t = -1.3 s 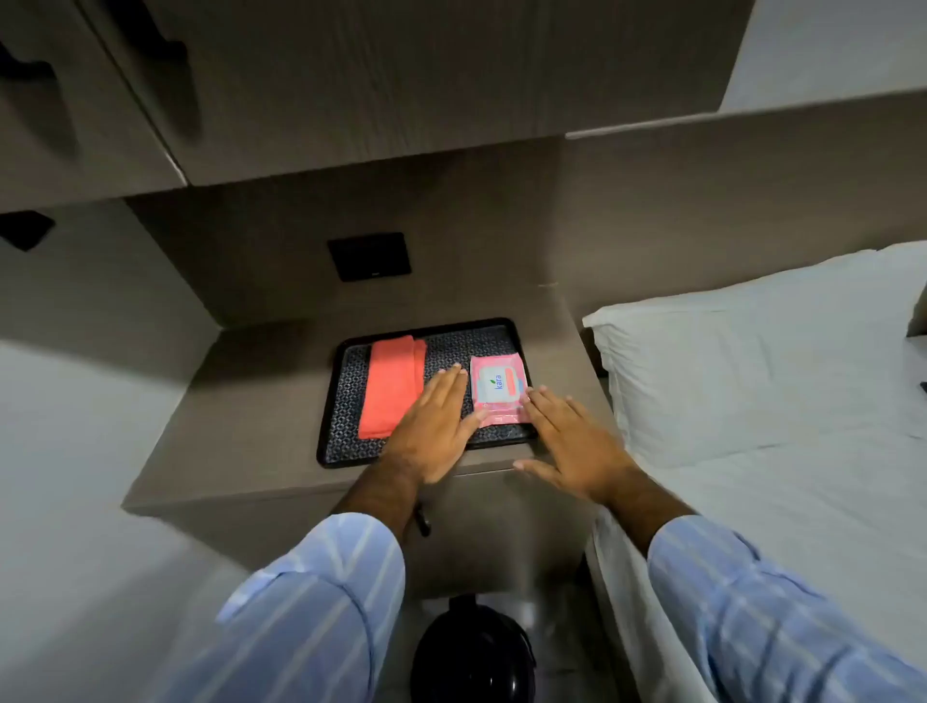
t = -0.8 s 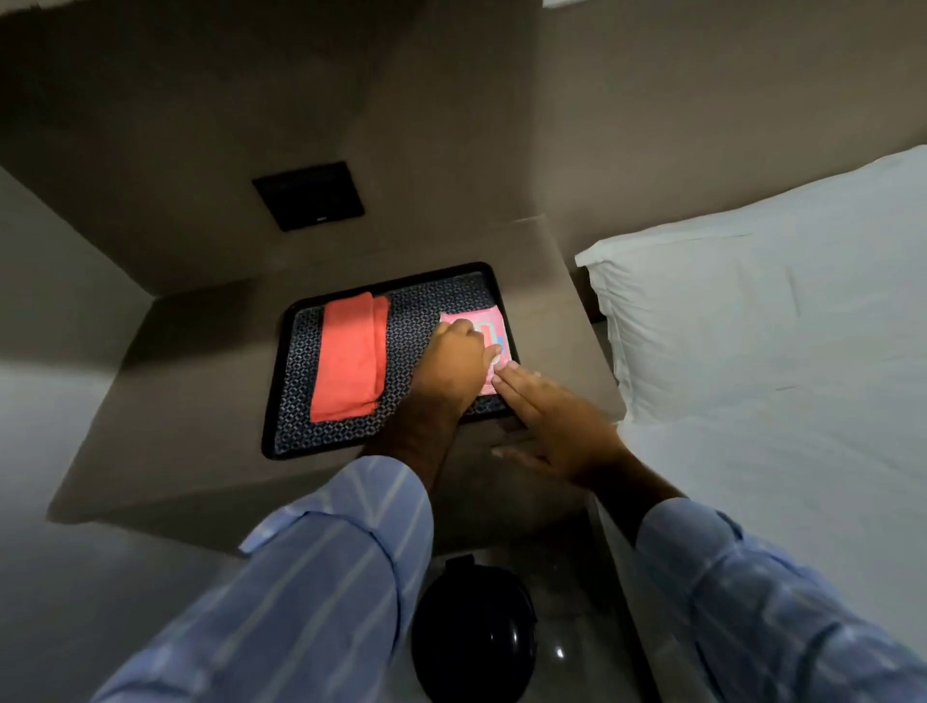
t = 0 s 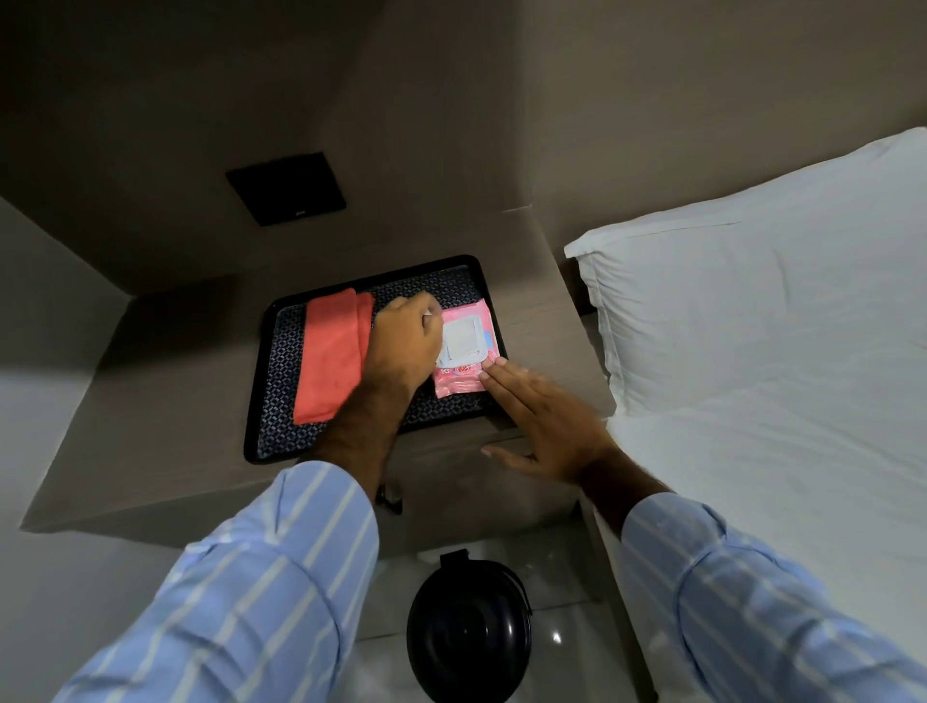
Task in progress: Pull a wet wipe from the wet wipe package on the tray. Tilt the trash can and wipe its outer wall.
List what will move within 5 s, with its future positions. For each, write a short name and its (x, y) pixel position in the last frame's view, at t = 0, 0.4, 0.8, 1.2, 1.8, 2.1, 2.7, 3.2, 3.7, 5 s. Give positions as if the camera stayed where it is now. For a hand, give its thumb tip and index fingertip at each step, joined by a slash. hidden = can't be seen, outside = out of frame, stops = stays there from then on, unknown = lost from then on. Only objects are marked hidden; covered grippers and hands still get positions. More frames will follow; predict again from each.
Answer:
white wet wipe: hidden hidden (472, 313) (480, 346) (515, 527) (546, 614) (549, 660) (580, 653) (546, 626) (495, 652)
black pedal trash can: (468, 631) (468, 631) (468, 631) (468, 631) (468, 631) (468, 631) (474, 636) (466, 658) (466, 668) (456, 668)
left hand: (427, 321)/(435, 319) (469, 348)/(451, 332) (453, 309)/(455, 306) (460, 328)/(462, 328) (499, 512)/(504, 507) (507, 602)/(512, 597) (514, 577)/(501, 572) (494, 606)/(486, 607) (465, 603)/(461, 605) (433, 605)/(436, 616)
right hand: (485, 443)/(486, 373) (488, 440)/(487, 372) (487, 440)/(488, 372) (485, 440)/(485, 374) (508, 515)/(510, 510) (545, 596)/(548, 595) (549, 659)/(552, 654) (581, 651)/(584, 650) (549, 629)/(546, 625) (499, 671)/(500, 644)

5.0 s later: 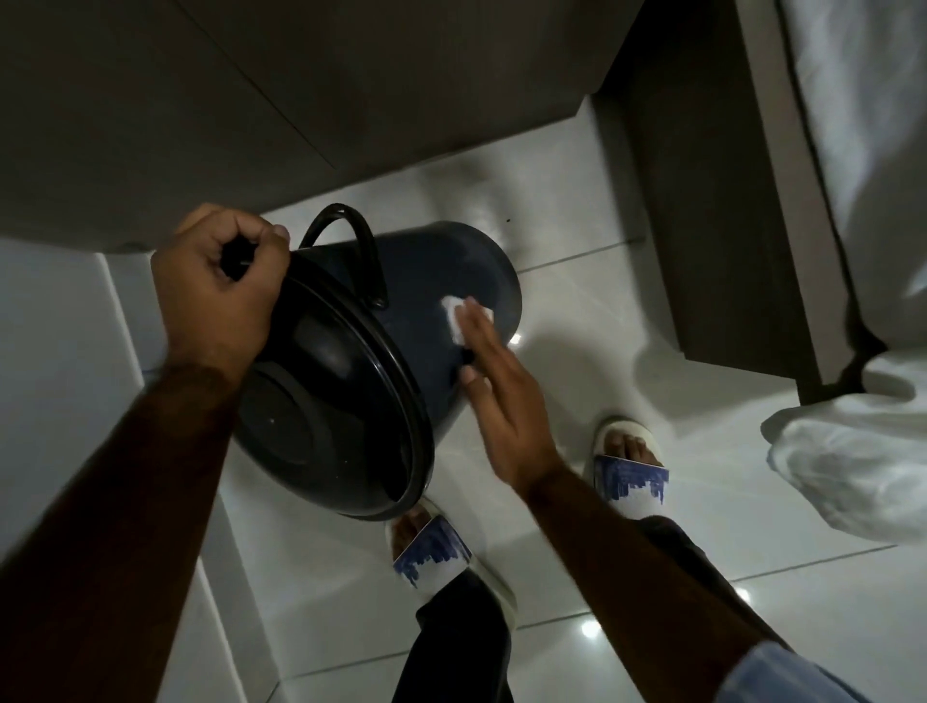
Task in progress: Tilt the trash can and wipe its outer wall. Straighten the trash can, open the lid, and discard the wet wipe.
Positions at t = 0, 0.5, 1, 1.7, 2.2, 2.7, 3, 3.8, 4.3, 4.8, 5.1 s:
white wet wipe: (463, 319) (472, 272) (485, 288) (517, 299) (507, 316) (526, 323) (562, 353) (647, 291) (633, 289) (665, 429) (575, 401)
black pedal trash can: (369, 355) (371, 359) (377, 362) (380, 361) (377, 360) (383, 346) (413, 326) (454, 318) stops
left hand: (277, 222)/(282, 240) (278, 230)/(285, 241) (326, 216)/(330, 228) (330, 215)/(336, 223) (345, 213)/(348, 225) (371, 179)/(368, 193) (494, 158)/(476, 168) (581, 170)/(543, 163) (658, 312)/(663, 188) (674, 422)/(650, 357) (538, 422)/(495, 356)
right hand: (475, 350)/(472, 305) (472, 297)/(466, 262) (492, 314)/(488, 279) (518, 313)/(507, 304) (509, 342)/(506, 318) (531, 318)/(523, 315) (548, 342)/(540, 337) (663, 280)/(661, 264) (651, 259)/(683, 118) (698, 457)/(661, 392) (600, 352)/(609, 326)

